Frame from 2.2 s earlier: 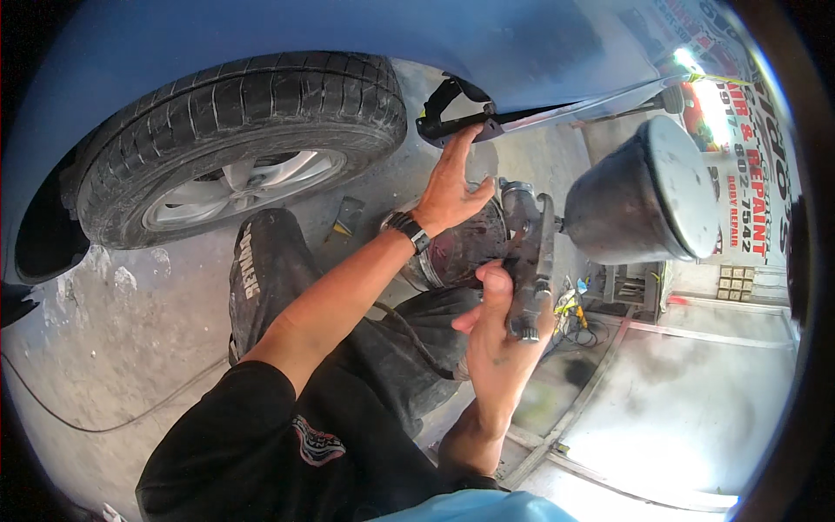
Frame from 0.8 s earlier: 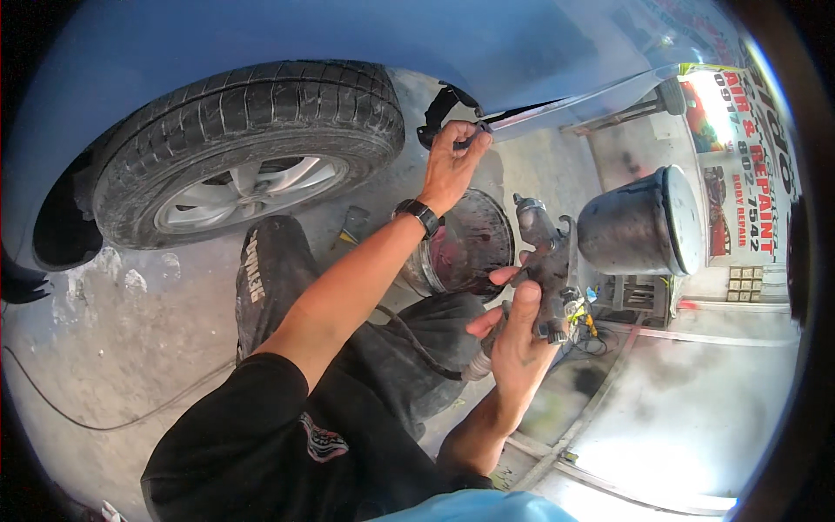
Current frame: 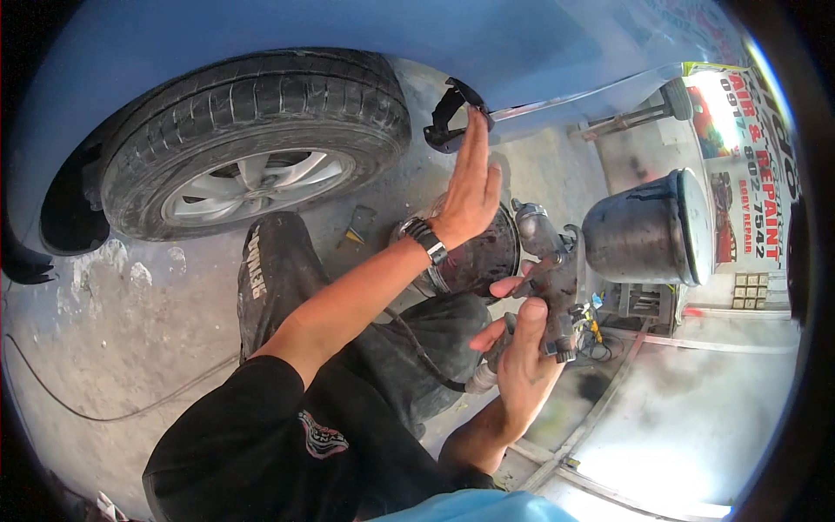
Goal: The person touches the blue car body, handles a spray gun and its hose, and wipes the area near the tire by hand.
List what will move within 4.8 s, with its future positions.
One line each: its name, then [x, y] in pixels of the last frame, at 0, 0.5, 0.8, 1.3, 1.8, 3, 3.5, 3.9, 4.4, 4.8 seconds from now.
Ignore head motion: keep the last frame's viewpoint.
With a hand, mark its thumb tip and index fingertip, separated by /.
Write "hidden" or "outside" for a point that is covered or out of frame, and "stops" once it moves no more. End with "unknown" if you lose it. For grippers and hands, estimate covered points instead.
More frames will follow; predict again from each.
metal spray gun with paint cup and hose: [584, 254] [595, 245] [569, 232] [559, 270] [571, 285] [572, 283] [536, 245] [551, 273] [555, 285] [544, 269]
left hand: [492, 163]/[473, 114] [504, 184]/[480, 128] [431, 249]/[423, 234] [497, 193]/[471, 144] [530, 174]/[479, 127] [460, 204]/[454, 164] [288, 266]/[281, 278] [473, 197]/[457, 138] [503, 167]/[471, 114] [407, 214]/[393, 165]
right hand: [539, 291]/[529, 268] [554, 287]/[540, 258] [504, 266]/[504, 248] [501, 291]/[502, 269] [521, 308]/[521, 282] [517, 309]/[516, 281] [471, 269]/[475, 244] [495, 294]/[493, 266] [507, 307]/[500, 279] [494, 290]/[488, 264]

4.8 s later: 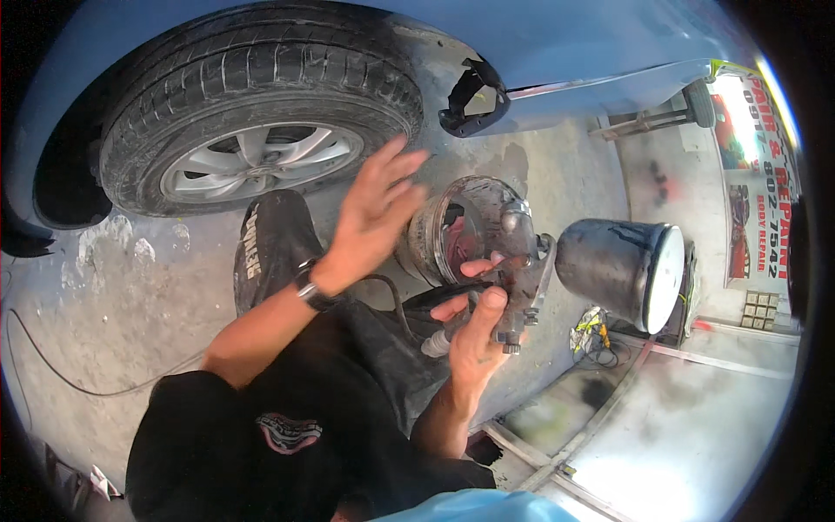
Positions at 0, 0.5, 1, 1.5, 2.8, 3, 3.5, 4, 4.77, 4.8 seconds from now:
metal spray gun with paint cup and hose: [558, 268] [558, 231] [557, 232] [572, 278] [552, 254] [554, 262] [527, 262] stops
left hand: [415, 197]/[403, 144] [284, 282]/[254, 237] [281, 278]/[254, 237] [488, 180]/[475, 150] [415, 194]/[413, 190] [476, 142]/[474, 138] [478, 107]/[471, 97] [477, 103]/[471, 98] stops
right hand: [501, 285]/[499, 257] [492, 244]/[496, 220] [489, 244]/[492, 219] [509, 293]/[514, 264] [482, 269]/[487, 255] [485, 275]/[489, 258] [475, 274]/[475, 263] stops

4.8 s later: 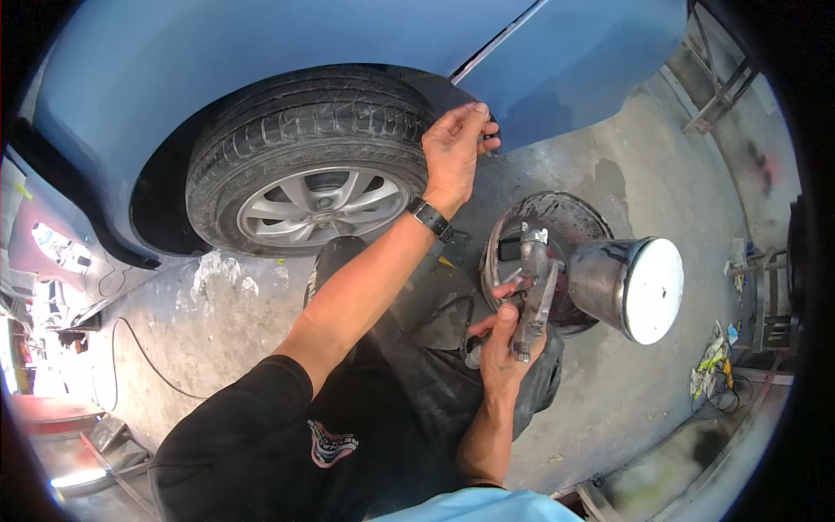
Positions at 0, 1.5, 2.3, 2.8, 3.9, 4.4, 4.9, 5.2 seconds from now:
metal spray gun with paint cup and hose: [573, 281] [571, 282] [572, 283] [560, 246] [526, 206] [512, 175] [479, 134] [491, 72]
left hand: [480, 108]/[483, 108] [448, 111]/[467, 128] [468, 209]/[461, 216] [355, 321]/[328, 278] stops
right hand: [505, 301]/[510, 289] [506, 301]/[511, 286] [503, 303]/[513, 284] [468, 283]/[489, 253] [438, 238]/[483, 227] [420, 210]/[459, 208] [400, 182]/[461, 200] [415, 127]/[495, 162]

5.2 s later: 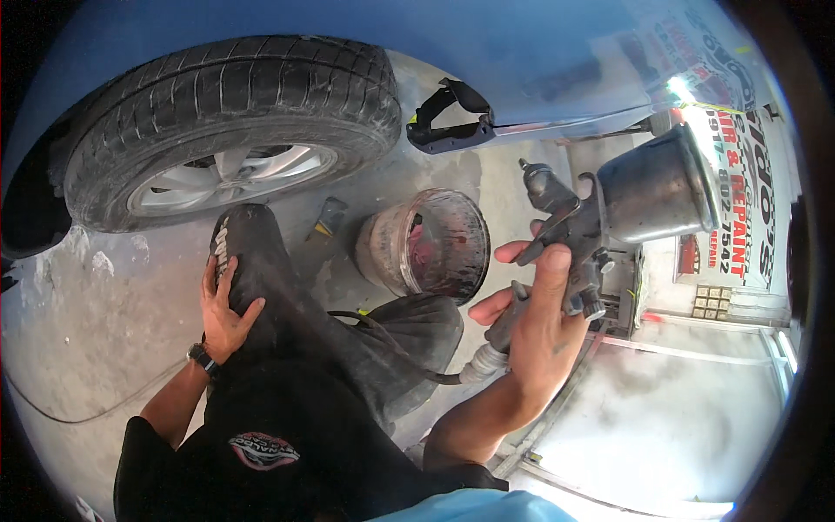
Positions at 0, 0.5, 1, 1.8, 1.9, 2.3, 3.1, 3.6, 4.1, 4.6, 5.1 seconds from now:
metal spray gun with paint cup and hose: [598, 219] [587, 208] [633, 231] [591, 213] [589, 214] [597, 227] [615, 215] [612, 207] [629, 207] [654, 219] [620, 225]
left hand: [258, 303]/[233, 258] [256, 301]/[233, 258] [257, 303]/[233, 259] [234, 242]/[212, 202] [208, 186]/[184, 144] [172, 104]/[152, 81] [158, 117]/[153, 100] [156, 122]/[149, 105] [154, 122]/[147, 105] stops
right hand: [569, 239]/[540, 232] [548, 222]/[526, 228] [605, 230]/[574, 225] [550, 231]/[522, 228] [547, 235]/[518, 232] [549, 236]/[513, 247] [578, 217]/[537, 232] [580, 209]/[542, 224] [598, 208]/[559, 223] [623, 214]/[584, 224] [581, 238]/[557, 232]

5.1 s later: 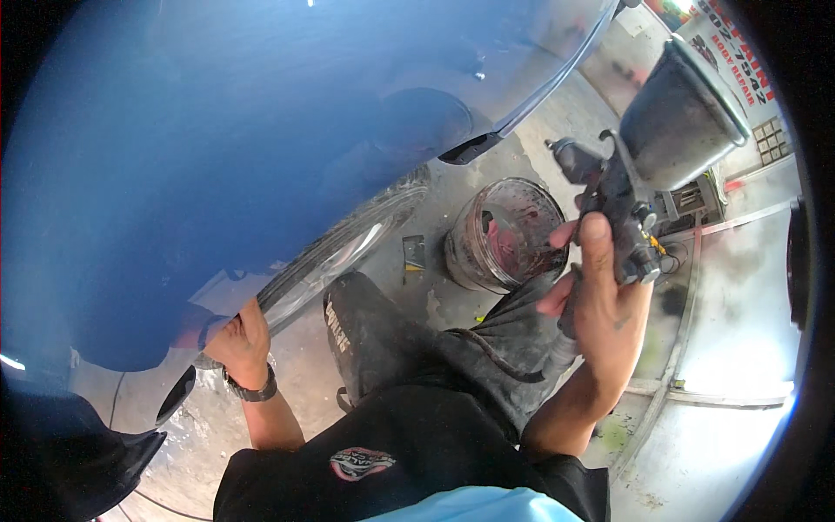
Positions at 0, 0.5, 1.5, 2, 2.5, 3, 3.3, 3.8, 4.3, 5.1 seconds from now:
metal spray gun with paint cup and hose: [626, 172] [592, 163] [591, 160] [608, 183] [626, 197] [612, 228] [604, 221] [622, 199] [612, 187] [676, 166]
left hand: [237, 279]/[219, 270] [241, 282]/[225, 274] [241, 282]/[221, 272] [230, 278]/[220, 270] [225, 274]/[200, 265] [201, 265]/[174, 249] [191, 273]/[173, 258] [187, 266]/[170, 252] [195, 265]/[174, 249] [198, 263]/[179, 251]
right hand: [594, 209]/[581, 202] [563, 195]/[554, 202] [565, 192]/[552, 212] [585, 222]/[565, 225] [598, 237]/[581, 225] [604, 283]/[562, 260] [595, 279]/[564, 261] [622, 240]/[590, 237] [611, 236]/[583, 237] [671, 195]/[635, 190]

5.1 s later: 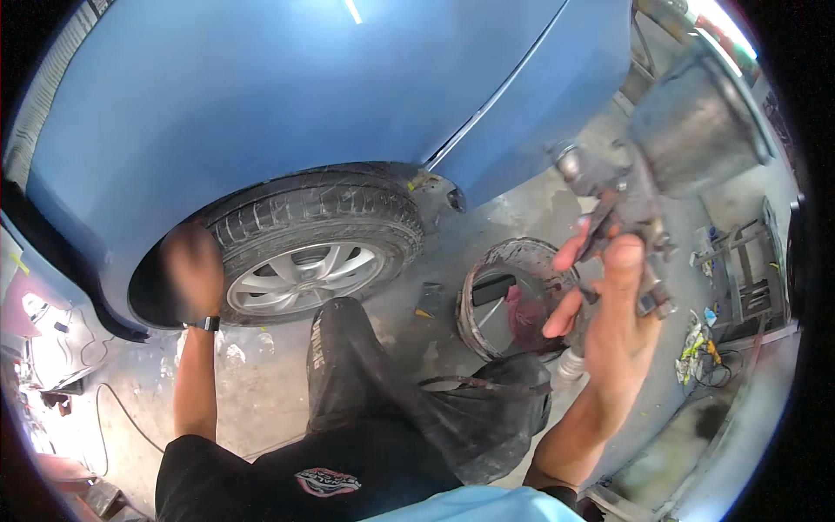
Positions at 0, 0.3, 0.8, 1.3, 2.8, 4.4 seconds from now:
metal spray gun with paint cup and hose: [642, 185] [605, 180] [604, 198] [599, 208] [559, 260] [577, 278]
left hand: [200, 234]/[193, 223] [203, 236]/[194, 224] [200, 235]/[191, 223] [201, 233]/[192, 221] [200, 235]/[194, 219] [389, 182]/[407, 174]
right hand: [620, 229]/[580, 232] [594, 233]/[565, 238] [597, 253]/[564, 248] [571, 270]/[553, 250] [527, 335]/[512, 325] [580, 325]/[542, 302]

